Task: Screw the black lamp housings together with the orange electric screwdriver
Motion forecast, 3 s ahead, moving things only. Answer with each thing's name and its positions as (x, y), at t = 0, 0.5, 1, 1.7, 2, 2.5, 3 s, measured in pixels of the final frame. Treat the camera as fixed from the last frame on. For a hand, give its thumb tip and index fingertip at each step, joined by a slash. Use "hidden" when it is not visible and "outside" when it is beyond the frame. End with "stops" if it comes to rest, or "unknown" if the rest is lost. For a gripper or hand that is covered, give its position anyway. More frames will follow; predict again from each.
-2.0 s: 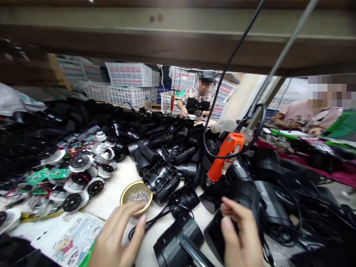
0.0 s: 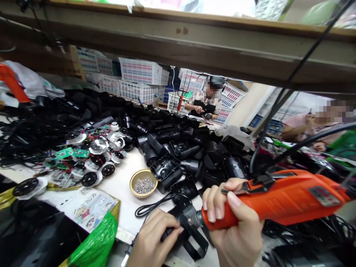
black lamp housing with bracket and cord: (181, 222) (180, 225) (181, 221) (183, 225) (183, 224) (181, 226) (188, 220)
orange electric screwdriver: (273, 199) (265, 197) (264, 195) (249, 186) (245, 186) (222, 176) (276, 200)
left hand: (178, 228)/(179, 228) (175, 228)/(177, 226) (185, 238)/(176, 200) (176, 245)/(183, 210) (177, 243)/(184, 209) (178, 240)/(182, 208) (156, 192)/(156, 185)
right hand: (231, 191)/(229, 189) (222, 191)/(222, 190) (221, 187)/(222, 187) (216, 180)/(217, 179) (211, 180)/(212, 180) (189, 180)/(191, 183) (228, 190)/(230, 189)

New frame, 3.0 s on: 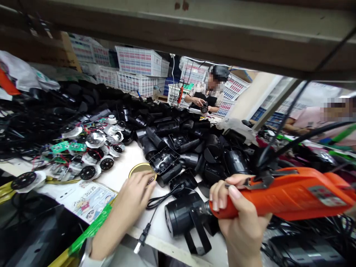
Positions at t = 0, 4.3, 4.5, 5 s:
black lamp housing with bracket and cord: (186, 215) (180, 205) (181, 202) (182, 212)
orange electric screwdriver: (281, 196) (328, 232) (335, 231) (326, 224)
left hand: (155, 186)/(155, 178) (163, 217)/(181, 198) (163, 216)/(178, 192) (173, 222)/(168, 199)
right hand: (229, 185)/(230, 183) (295, 210)/(294, 204) (286, 206)/(286, 202) (271, 200)/(270, 198)

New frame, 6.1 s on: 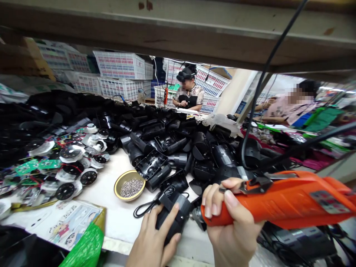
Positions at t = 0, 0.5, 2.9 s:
black lamp housing with bracket and cord: (174, 215) (173, 214) outside
orange electric screwdriver: (275, 201) (259, 197) (198, 142)
left hand: (172, 230)/(176, 205) (172, 230)/(175, 204) outside
right hand: (226, 189)/(225, 186) (207, 185)/(209, 185) (123, 229)/(128, 213)

